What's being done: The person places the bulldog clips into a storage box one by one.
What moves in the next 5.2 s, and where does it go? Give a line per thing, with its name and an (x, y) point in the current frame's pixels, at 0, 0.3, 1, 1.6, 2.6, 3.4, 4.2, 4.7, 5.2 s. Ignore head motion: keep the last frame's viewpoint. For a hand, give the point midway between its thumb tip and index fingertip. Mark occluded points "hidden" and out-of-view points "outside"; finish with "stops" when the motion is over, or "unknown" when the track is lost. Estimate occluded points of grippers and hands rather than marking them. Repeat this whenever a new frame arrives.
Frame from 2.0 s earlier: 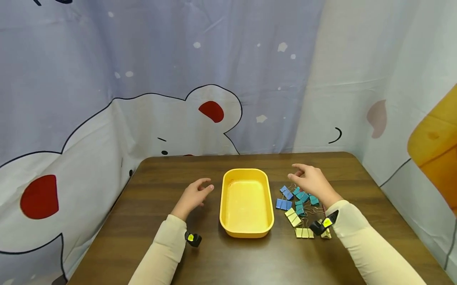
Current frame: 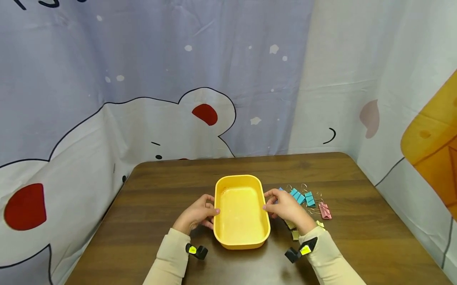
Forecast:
blue bulldog clip: (280, 206) (280, 206) (280, 206) (280, 206) (285, 198) (284, 201) (277, 198) (271, 196) (259, 196)
right hand: (263, 198) (279, 181) (280, 189) (281, 188) (287, 182) (285, 183) (278, 180) (271, 178) (258, 178)

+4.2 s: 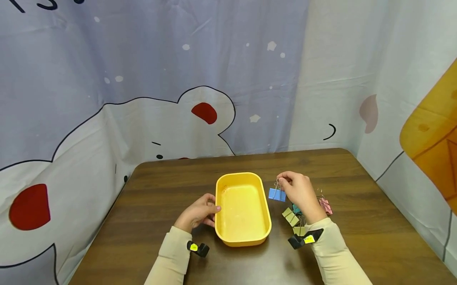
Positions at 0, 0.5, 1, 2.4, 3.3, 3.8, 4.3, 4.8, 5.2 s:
blue bulldog clip: (277, 195) (271, 193) (260, 193) (237, 216) (232, 230) stops
right hand: (278, 177) (271, 175) (258, 176) (234, 202) (228, 212) (228, 214) (229, 214) (238, 193) (257, 174)

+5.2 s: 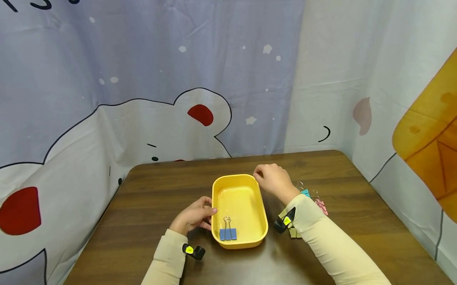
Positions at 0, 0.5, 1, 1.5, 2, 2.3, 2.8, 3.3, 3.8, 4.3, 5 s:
blue bulldog clip: hidden hidden hidden hidden hidden hidden (273, 186) (266, 180) (259, 178) (245, 188) (235, 204)
right hand: (253, 175) (267, 180) (271, 188) (272, 188) (274, 184) (274, 181) (269, 174) (264, 167) (256, 165) (242, 173) (231, 191)

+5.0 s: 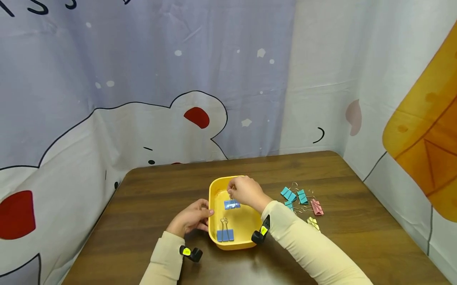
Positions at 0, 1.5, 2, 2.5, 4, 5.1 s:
blue bulldog clip: (232, 204) (225, 224) stops
right hand: (228, 191) (224, 212) (222, 212) (231, 188) (292, 178) (295, 174)

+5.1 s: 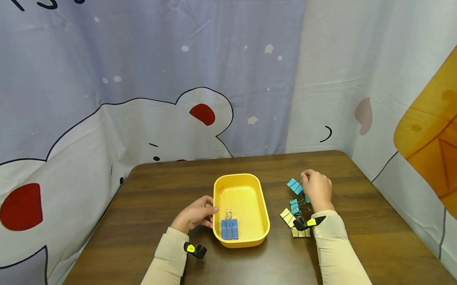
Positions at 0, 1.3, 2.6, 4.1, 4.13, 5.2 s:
large teal bulldog clip: (295, 186) (254, 183) (233, 201) (229, 214) stops
right hand: (302, 173) (256, 167) (231, 187) (226, 199) (226, 199) (241, 179)

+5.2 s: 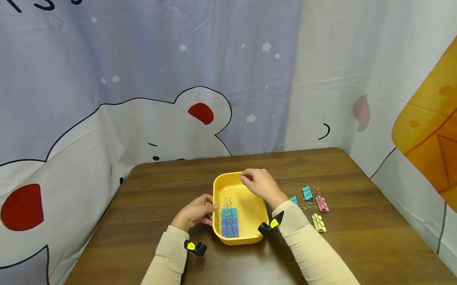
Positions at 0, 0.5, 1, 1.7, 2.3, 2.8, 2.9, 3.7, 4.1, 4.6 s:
teal bulldog clip: (307, 193) (307, 193) (307, 193) (307, 193) (307, 193) (307, 192) (307, 193) (303, 185) (291, 175) (264, 171)
right hand: (240, 177) (274, 166) (298, 166) (316, 177) (315, 181) (313, 185) (314, 185) (309, 178) (296, 168) (267, 162)

